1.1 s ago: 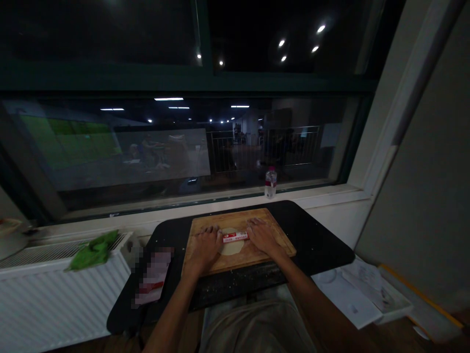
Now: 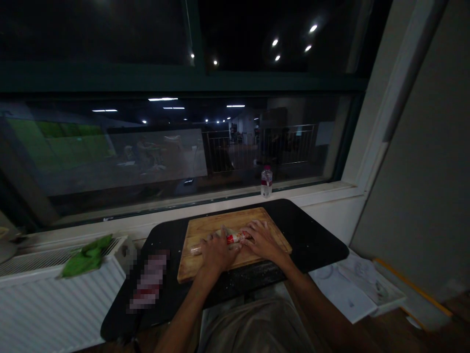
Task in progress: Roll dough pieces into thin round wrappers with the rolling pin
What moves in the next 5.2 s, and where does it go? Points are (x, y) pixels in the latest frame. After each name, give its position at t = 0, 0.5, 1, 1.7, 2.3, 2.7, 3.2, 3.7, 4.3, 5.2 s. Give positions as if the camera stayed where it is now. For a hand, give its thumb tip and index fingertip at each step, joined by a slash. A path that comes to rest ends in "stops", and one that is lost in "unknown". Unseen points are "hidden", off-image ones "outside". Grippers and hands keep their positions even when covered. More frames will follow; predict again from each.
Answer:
wooden rolling pin with red and white label: (227, 241) (227, 240) (227, 234) (227, 235) (227, 241) (228, 246) (229, 253) (228, 253) (228, 243) (228, 244)
left hand: (240, 243)/(224, 229) (234, 247)/(233, 228) (212, 228)/(209, 226) (210, 235)/(210, 228) (210, 241)/(211, 235) (211, 245)/(211, 238) (212, 255)/(213, 244) (218, 263)/(212, 246) (226, 256)/(217, 235) (229, 254)/(220, 236)
right hand: (241, 240)/(239, 231) (241, 239)/(239, 231) (244, 223)/(243, 223) (239, 222)/(236, 213) (244, 229)/(242, 222) (246, 239)/(244, 226) (250, 250)/(246, 235) (249, 251)/(246, 235) (243, 248)/(239, 228) (237, 250)/(238, 232)

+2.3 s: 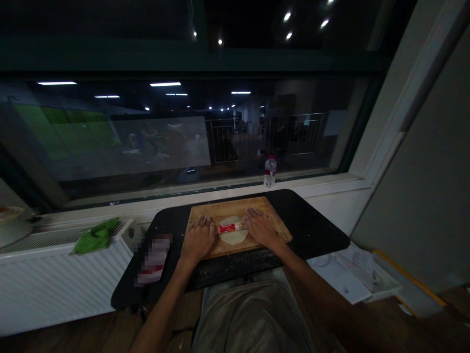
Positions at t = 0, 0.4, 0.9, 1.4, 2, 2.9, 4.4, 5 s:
wooden rolling pin with red and white label: (228, 227) (229, 232) (230, 238) (230, 239) (229, 230) stops
left hand: (212, 227)/(213, 222) (213, 230)/(214, 224) (214, 240)/(215, 230) (220, 247)/(214, 231) (227, 241)/(219, 222) (231, 239)/(222, 223) (233, 237)/(222, 224) (238, 238)/(227, 224)
right hand: (245, 217)/(244, 210) (248, 226)/(246, 214) (251, 236)/(248, 222) (250, 238)/(248, 222) (244, 235)/(241, 216) (239, 236)/(239, 220) (245, 237)/(240, 223) (245, 238)/(240, 221)

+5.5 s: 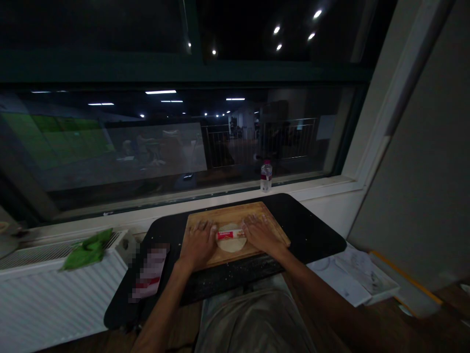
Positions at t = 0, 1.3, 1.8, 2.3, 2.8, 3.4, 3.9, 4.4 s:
left hand: (214, 234)/(218, 225) (212, 244)/(211, 232) (216, 245)/(214, 230) (215, 223)/(217, 217) (213, 227)/(215, 219) (214, 239)/(215, 229) (215, 247)/(216, 234) (215, 232)/(216, 224)
right hand: (243, 227)/(240, 223) (247, 235)/(246, 222) (245, 233)/(243, 222) (237, 215)/(236, 209) (240, 218)/(239, 211) (245, 233)/(244, 221) (248, 242)/(245, 227) (238, 217)/(238, 213)

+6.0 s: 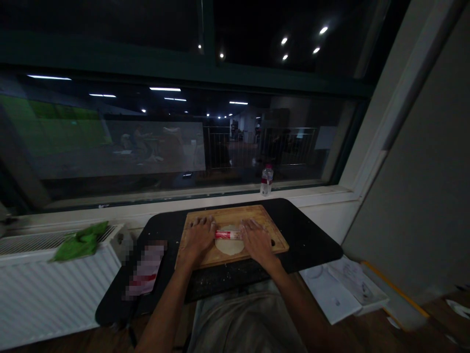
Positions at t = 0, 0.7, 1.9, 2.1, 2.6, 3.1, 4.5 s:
wooden rolling pin with red and white label: (223, 234) (224, 230) (228, 241) (228, 243) (227, 247) (228, 244) (229, 241)
left hand: (214, 227)/(215, 220) (217, 231)/(218, 226) (219, 240)/(216, 231) (218, 241)/(216, 233) (218, 251)/(216, 239) (223, 252)/(217, 235) (238, 248)/(228, 232)
right hand: (241, 227)/(240, 220) (237, 211)/(236, 211) (249, 232)/(248, 223) (250, 236)/(250, 225) (253, 246)/(251, 230) (245, 246)/(249, 226) (243, 247)/(241, 229)

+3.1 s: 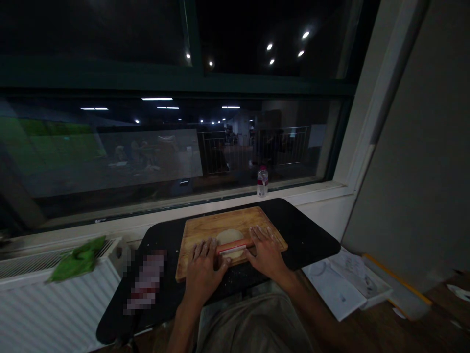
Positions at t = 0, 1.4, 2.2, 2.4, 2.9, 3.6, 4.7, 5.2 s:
left hand: (224, 256)/(217, 240) (238, 251)/(227, 236) (217, 235)/(217, 228) (214, 236)/(213, 229) (214, 252)/(216, 241) (218, 258)/(216, 242) (235, 250)/(235, 238) (232, 251)/(237, 238)
right hand: (245, 248)/(248, 228) (243, 250)/(240, 232) (244, 230)/(241, 227) (244, 230)/(242, 226) (249, 241)/(243, 230) (247, 243)/(241, 231) (242, 252)/(238, 233) unknown

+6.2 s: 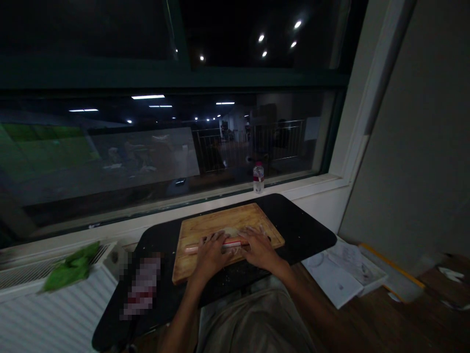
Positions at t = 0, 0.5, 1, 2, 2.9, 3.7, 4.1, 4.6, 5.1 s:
wooden rolling pin with red and white label: (222, 245) (222, 244) (224, 244) (222, 244) (224, 247) (226, 257) (225, 253) (223, 243) (232, 221)
left hand: (230, 248)/(230, 236) (230, 247)/(229, 235) (233, 250)/(229, 235) (232, 245)/(228, 232) (212, 247)/(211, 238) (214, 264)/(218, 249) (212, 260)/(216, 245) (209, 238)/(209, 227) (241, 240)/(224, 228)
right hand: (238, 249)/(235, 233) (238, 250)/(235, 236) (241, 248)/(235, 234) (239, 235)/(235, 236) (243, 233)/(240, 225) (250, 251)/(245, 237) (248, 247)/(243, 234) (240, 240)/(234, 230) (246, 226)/(243, 217)

